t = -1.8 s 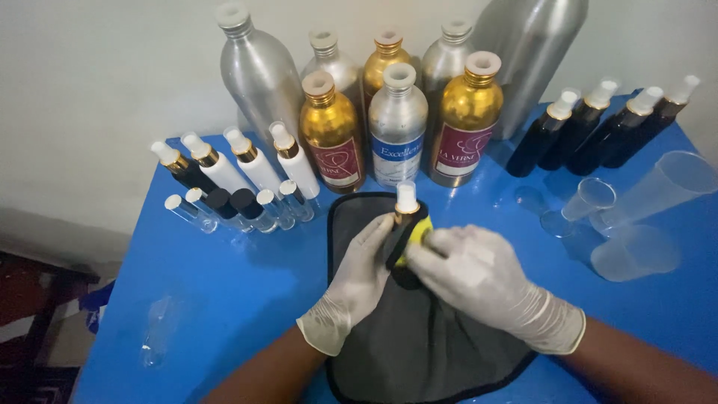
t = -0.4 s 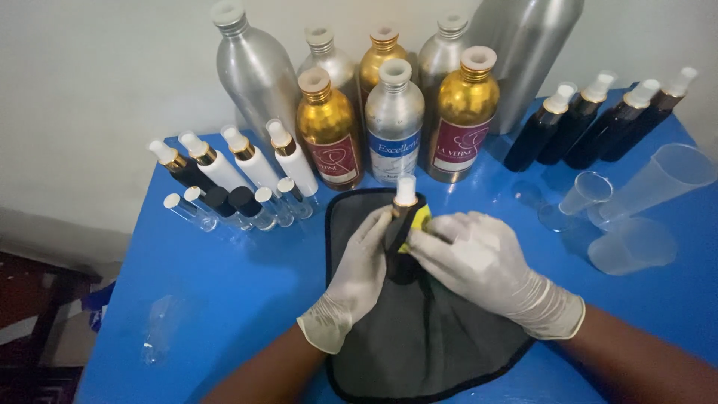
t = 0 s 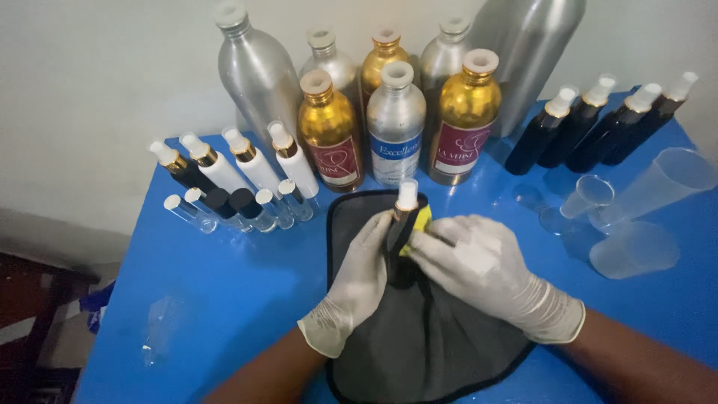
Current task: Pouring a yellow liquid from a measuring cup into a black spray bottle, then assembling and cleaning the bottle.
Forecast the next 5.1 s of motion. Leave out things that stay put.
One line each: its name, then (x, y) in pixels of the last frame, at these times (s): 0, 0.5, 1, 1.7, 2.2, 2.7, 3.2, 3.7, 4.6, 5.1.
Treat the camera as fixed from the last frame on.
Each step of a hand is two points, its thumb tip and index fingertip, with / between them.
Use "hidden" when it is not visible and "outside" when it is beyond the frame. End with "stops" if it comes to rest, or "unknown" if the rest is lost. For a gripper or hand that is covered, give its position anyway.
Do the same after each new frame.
right hand: (416, 266)/(414, 248) (407, 290)/(400, 274) (416, 284)/(405, 269) (409, 292)/(400, 278) (414, 268)/(410, 251) (414, 268)/(410, 251) (409, 289)/(401, 276) (408, 297)/(401, 280) (413, 274)/(408, 259) (410, 262)/(411, 242)

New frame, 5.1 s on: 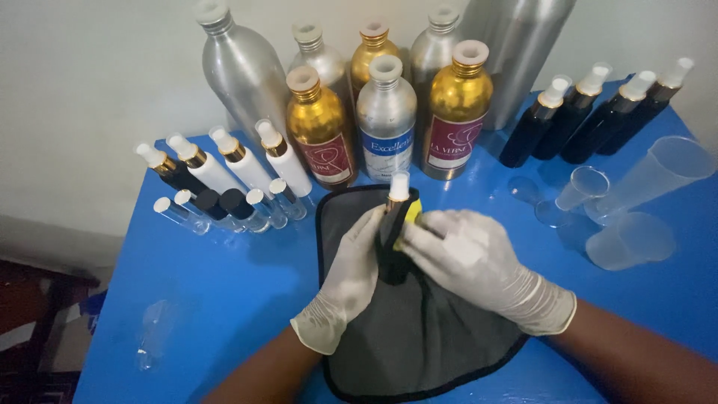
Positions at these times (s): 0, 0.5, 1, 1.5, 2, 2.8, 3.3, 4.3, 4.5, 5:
right hand: (405, 257)/(405, 238) (403, 269)/(395, 253) (402, 291)/(390, 276) (405, 269)/(398, 251) (409, 261)/(407, 246) (404, 272)/(398, 256) (405, 289)/(392, 275) (412, 259)/(410, 246) (405, 294)/(394, 278) (409, 260)/(411, 249)

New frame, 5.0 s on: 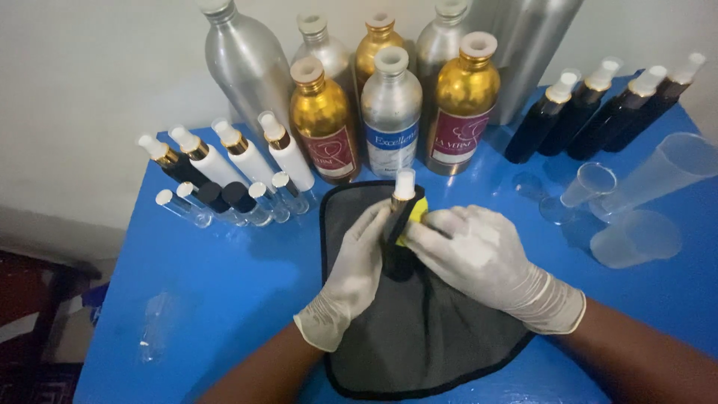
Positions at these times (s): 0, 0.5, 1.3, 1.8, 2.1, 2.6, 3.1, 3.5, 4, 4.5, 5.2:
right hand: (411, 256)/(413, 246) (408, 266)/(403, 249) (402, 284)/(395, 270) (407, 271)/(398, 255) (407, 283)/(398, 269) (409, 253)/(405, 237) (402, 277)/(397, 263) (402, 291)/(398, 272) (410, 276)/(402, 258) (412, 256)/(409, 242) (413, 260)/(408, 242)

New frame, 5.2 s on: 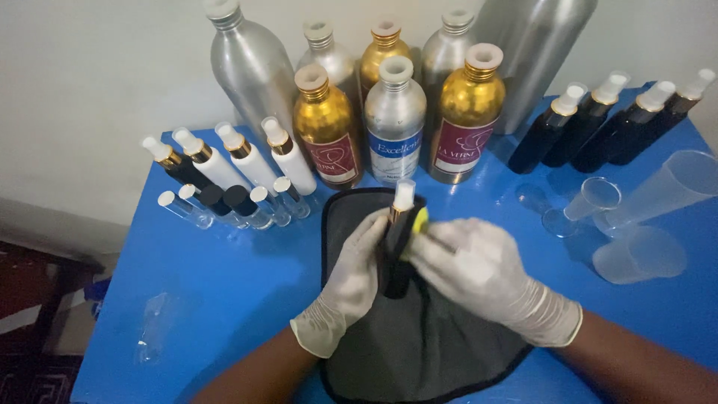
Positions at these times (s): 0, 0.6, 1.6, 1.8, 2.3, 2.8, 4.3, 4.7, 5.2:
left hand: (380, 221)/(403, 216) (381, 223)/(402, 220) (380, 221)/(404, 217) (379, 218)/(402, 219) (383, 221)/(402, 215) (385, 229)/(404, 213) (392, 238)/(410, 220) (380, 223)/(403, 217) (380, 217)/(410, 219)
right hand: (414, 271)/(409, 254) (408, 301)/(403, 289) (421, 276)/(414, 262) (408, 304)/(401, 291) (415, 279)/(407, 259) (416, 275)/(410, 258) (414, 277)/(412, 264) (411, 282)/(407, 265) (410, 294)/(402, 280)

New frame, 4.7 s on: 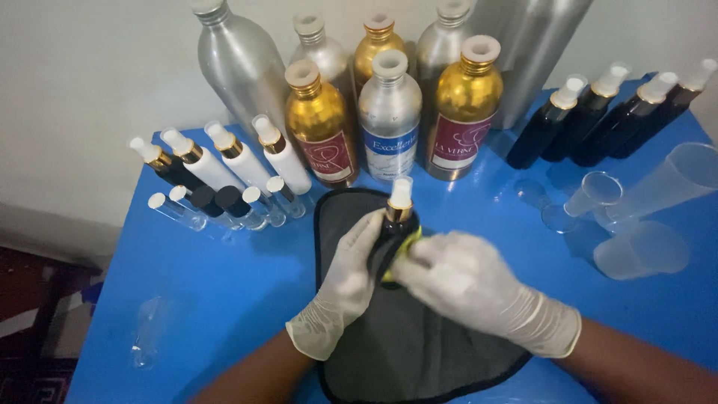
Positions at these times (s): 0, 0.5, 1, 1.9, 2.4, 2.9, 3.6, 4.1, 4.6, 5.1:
black spray bottle with gold collar: (396, 236) (396, 228) (402, 225) (413, 247) (411, 247) (404, 241) (404, 259) (405, 256) (408, 262) (407, 266)
gray and yellow cleaning cloth: (412, 316) (410, 318) (429, 280) (429, 300) (429, 301) (422, 298) (425, 316) stops
left hand: (374, 219)/(398, 212) (374, 212)/(405, 213) (408, 229)/(411, 208) (424, 269)/(417, 234) (423, 263)/(419, 237) (418, 255)/(418, 242) (418, 284)/(407, 248) (418, 279)/(407, 242) (421, 285)/(417, 255) (418, 291)/(423, 270)
right hand: (407, 278)/(401, 261) (406, 290)/(398, 276) (480, 185)/(468, 180) (449, 222)/(449, 214) (453, 216)/(450, 211) (443, 222)/(445, 195) (418, 256)/(422, 237) (428, 254)/(429, 233) (421, 251)/(430, 235) (424, 257)/(432, 244)

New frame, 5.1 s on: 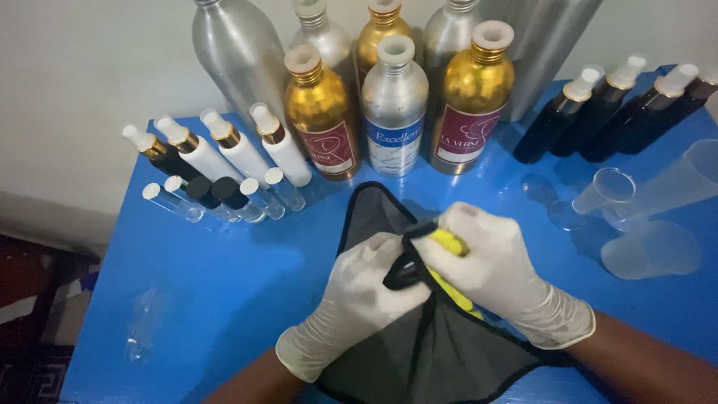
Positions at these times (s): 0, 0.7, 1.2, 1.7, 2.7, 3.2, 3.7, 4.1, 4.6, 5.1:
black spray bottle with gold collar: (408, 267) (401, 277) (402, 253) (398, 260) (402, 247) (400, 253) (397, 270) (397, 268) (396, 266) (396, 261)
left hand: (419, 293)/(425, 272) (420, 301)/(415, 280) (416, 277)/(407, 245) (421, 283)/(400, 247) (424, 271)/(415, 244) (419, 277)/(408, 239) (425, 296)/(423, 274) (416, 292)/(416, 267) (416, 293)/(419, 272) (413, 284)/(411, 259)
right hand: (425, 257)/(434, 244) (425, 280)/(428, 251) (428, 263)/(421, 233) (436, 277)/(418, 255) (428, 245)/(425, 217) (419, 250)/(426, 216) (422, 270)/(427, 244) (415, 254)/(429, 236) (417, 257)/(428, 240) (415, 244)/(423, 236)

